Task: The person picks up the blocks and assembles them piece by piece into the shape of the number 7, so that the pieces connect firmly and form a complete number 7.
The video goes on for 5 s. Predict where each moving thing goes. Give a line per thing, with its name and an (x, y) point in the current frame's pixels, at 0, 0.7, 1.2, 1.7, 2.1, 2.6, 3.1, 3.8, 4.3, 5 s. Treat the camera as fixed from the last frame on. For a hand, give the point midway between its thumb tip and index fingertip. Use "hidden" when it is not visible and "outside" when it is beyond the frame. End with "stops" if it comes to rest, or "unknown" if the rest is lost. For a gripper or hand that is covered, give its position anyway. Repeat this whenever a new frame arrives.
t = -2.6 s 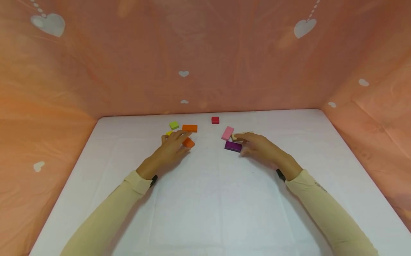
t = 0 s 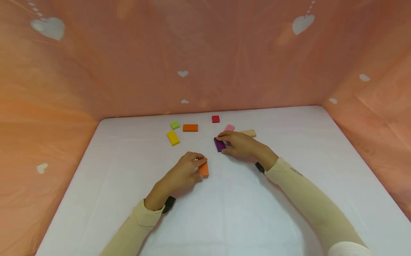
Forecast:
orange rectangular block: (204, 169) (215, 179) stops
purple rectangular block: (220, 144) (217, 144) (216, 143) (215, 143) (215, 143) (216, 144) (216, 145) (216, 151) (216, 158) (214, 162)
left hand: (203, 169) (214, 181) (215, 180) (210, 181) stops
right hand: (216, 146) (213, 145) (213, 145) (213, 144) (213, 144) (213, 145) (214, 145) (213, 152) (213, 158) (212, 163)

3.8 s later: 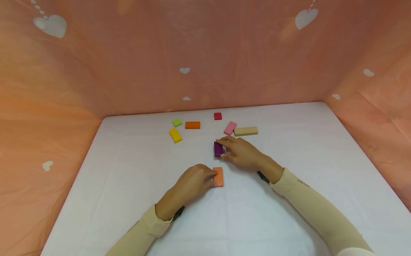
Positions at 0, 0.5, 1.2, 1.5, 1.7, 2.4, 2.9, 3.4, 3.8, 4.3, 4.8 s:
purple rectangular block: (218, 149) (218, 156) (217, 159) stops
pink rectangular block: (230, 128) (230, 128) (230, 128) (230, 128) (230, 128) (230, 128) (229, 129) (229, 129) (227, 131) (222, 138) (218, 145)
right hand: (216, 149) (215, 155) (215, 160) (215, 161) (215, 159) (221, 143) (226, 130) (226, 130) (224, 131) (218, 138) (215, 146)

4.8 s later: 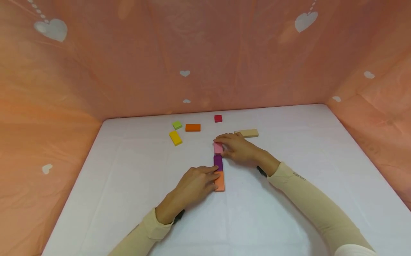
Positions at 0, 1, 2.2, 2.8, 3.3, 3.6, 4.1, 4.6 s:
orange rectangular block: (220, 181) (220, 181) (219, 182) (221, 189) stops
purple rectangular block: (218, 163) (218, 163) (218, 165) (219, 171) stops
left hand: (216, 181) (216, 182) (218, 170) (218, 177) stops
right hand: (215, 148) (214, 149) (225, 142) (226, 134) (218, 125) (216, 120) stops

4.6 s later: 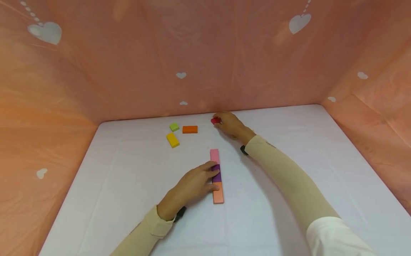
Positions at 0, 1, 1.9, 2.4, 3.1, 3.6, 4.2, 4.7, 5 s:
small red square block: (216, 121) (216, 120) (218, 121) (217, 127) (217, 136) (215, 143) stops
right hand: (211, 121) (211, 121) (214, 122) (213, 128) (214, 136) (212, 145) stops

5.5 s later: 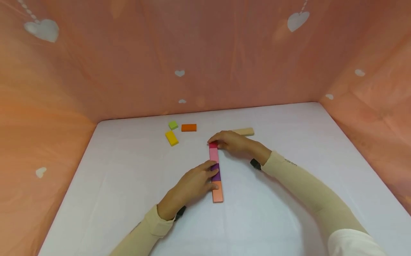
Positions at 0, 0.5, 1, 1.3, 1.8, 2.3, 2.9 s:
right hand: (210, 145) (210, 145) (224, 136) (228, 135) (238, 134) (236, 132) (235, 132)

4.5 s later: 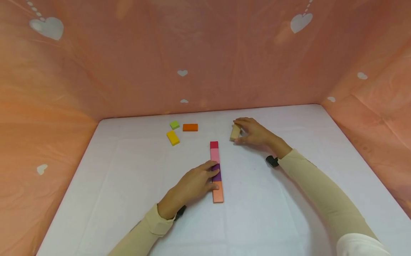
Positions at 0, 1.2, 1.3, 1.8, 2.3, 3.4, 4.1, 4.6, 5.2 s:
long natural wood block: (236, 132) (229, 135) (228, 135) (223, 134) (220, 132) (211, 131) stops
right hand: (232, 132) (225, 134) (225, 135) (219, 133) (216, 131) (206, 132) stops

